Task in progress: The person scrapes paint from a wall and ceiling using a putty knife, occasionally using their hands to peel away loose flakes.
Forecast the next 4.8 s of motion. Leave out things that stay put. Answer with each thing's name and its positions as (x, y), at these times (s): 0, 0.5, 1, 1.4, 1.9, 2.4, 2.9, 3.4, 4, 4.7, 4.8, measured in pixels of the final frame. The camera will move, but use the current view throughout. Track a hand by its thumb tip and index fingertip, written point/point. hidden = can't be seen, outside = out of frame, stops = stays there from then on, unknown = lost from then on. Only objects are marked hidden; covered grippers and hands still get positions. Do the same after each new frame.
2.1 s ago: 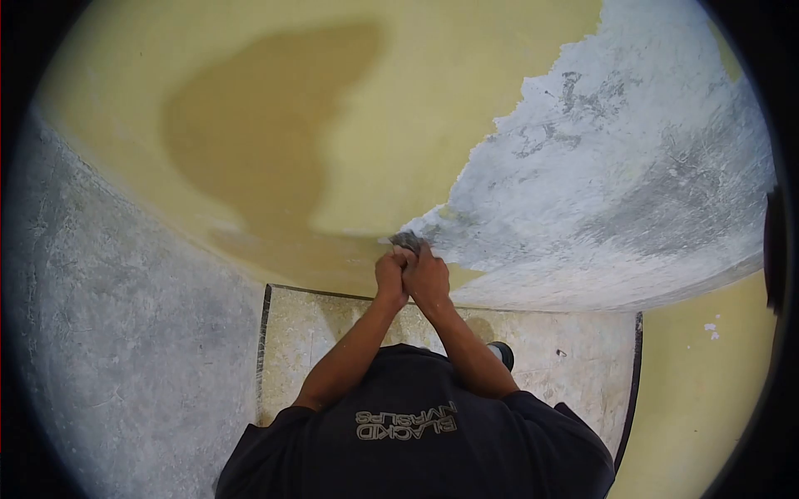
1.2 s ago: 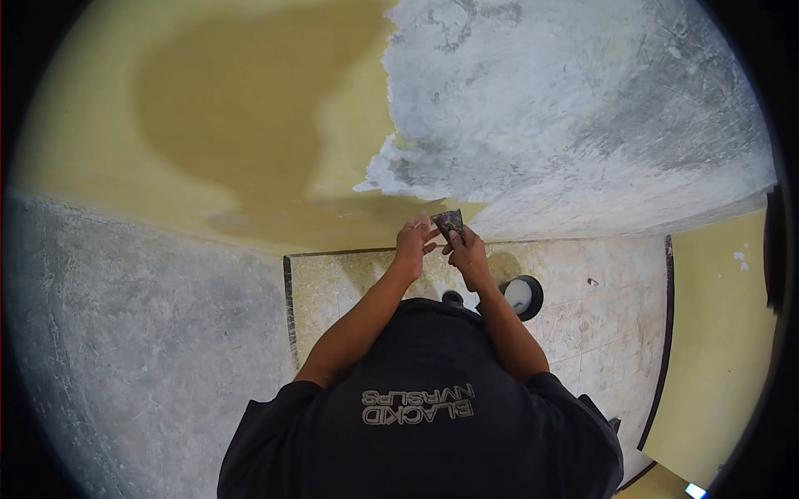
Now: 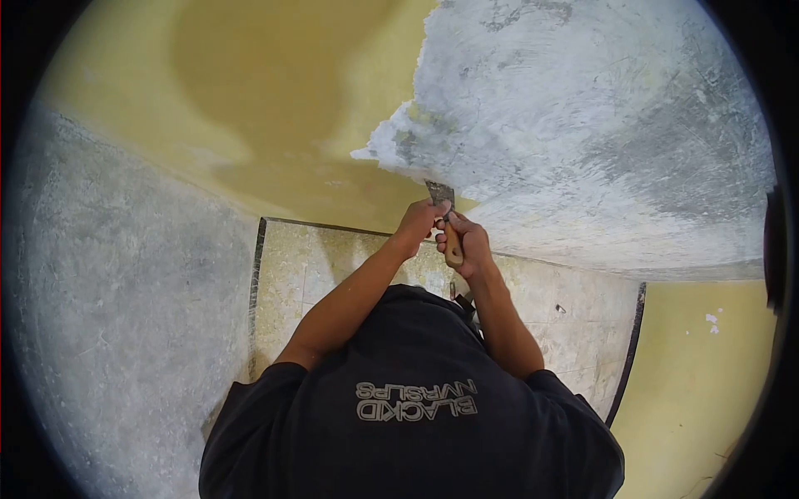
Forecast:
putty knife with wooden handle: (447, 217) (444, 210) (433, 198) (429, 197) (439, 195) (446, 196) (445, 205) (447, 207) (440, 203) (429, 199) (431, 200)
left hand: (443, 202)/(443, 213) (439, 194)/(435, 208) (426, 185)/(425, 197) (422, 189)/(421, 200) (430, 183)/(430, 197) (439, 180)/(443, 195) (440, 194)/(439, 205) (441, 198)/(439, 208) (434, 199)/(433, 209) (423, 196)/(425, 203) (425, 197)/(427, 204)
right hand: (453, 215)/(443, 213) (456, 204)/(441, 206) (442, 191)/(435, 192) (436, 194)/(430, 196) (448, 194)/(442, 195) (455, 190)/(448, 189) (453, 204)/(448, 204) (448, 208)/(447, 207) (444, 203)/(440, 202) (433, 196)/(431, 196) (435, 198)/(434, 200)

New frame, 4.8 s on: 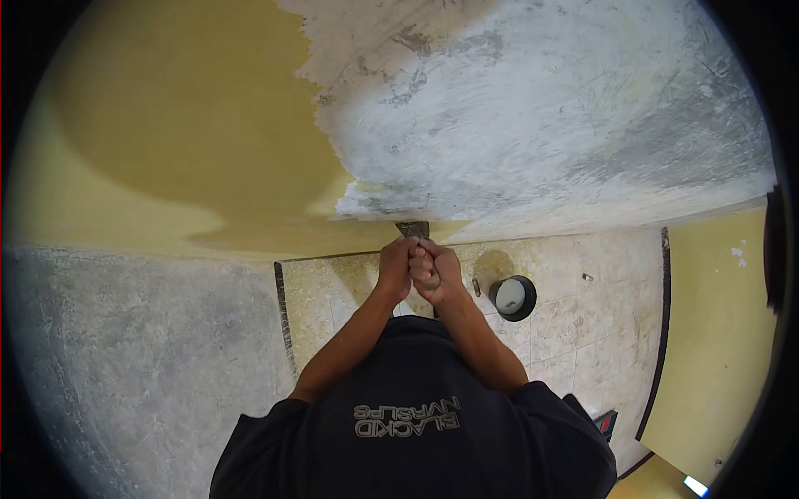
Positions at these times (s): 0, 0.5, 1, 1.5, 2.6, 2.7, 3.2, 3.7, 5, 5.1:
putty knife with wooden handle: (418, 242) (416, 243) (413, 244) (398, 242) (468, 245) (472, 241) (475, 236) (478, 236) (485, 267) (485, 274)
left hand: (411, 239)/(415, 246) (410, 240)/(414, 246) (407, 239)/(410, 246) (394, 235)/(396, 242) (464, 240)/(474, 248) (467, 237)/(477, 245) (469, 234)/(473, 243) (469, 231)/(477, 237) (425, 226)/(403, 215) (422, 228)/(395, 218)
right hand: (422, 239)/(421, 242) (423, 239)/(418, 245) (419, 240)/(416, 245) (405, 237)/(402, 241) (474, 242)/(470, 245) (476, 238)/(473, 241) (479, 233)/(478, 238) (483, 232)/(482, 237) (488, 275)/(480, 263) (489, 281)/(481, 270)

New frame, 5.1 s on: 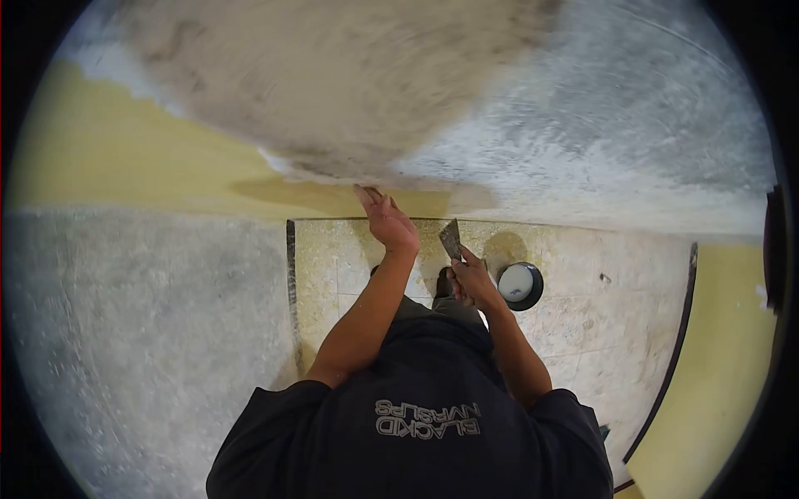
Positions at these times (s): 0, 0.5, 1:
putty knife with wooden handle: (454, 253) (405, 240) (375, 212)
left hand: (378, 195)/(357, 183) (326, 204)/(344, 201) (318, 209)/(320, 200)
right hand: (456, 262)/(453, 249) (402, 252)/(405, 231) (366, 221)/(365, 202)

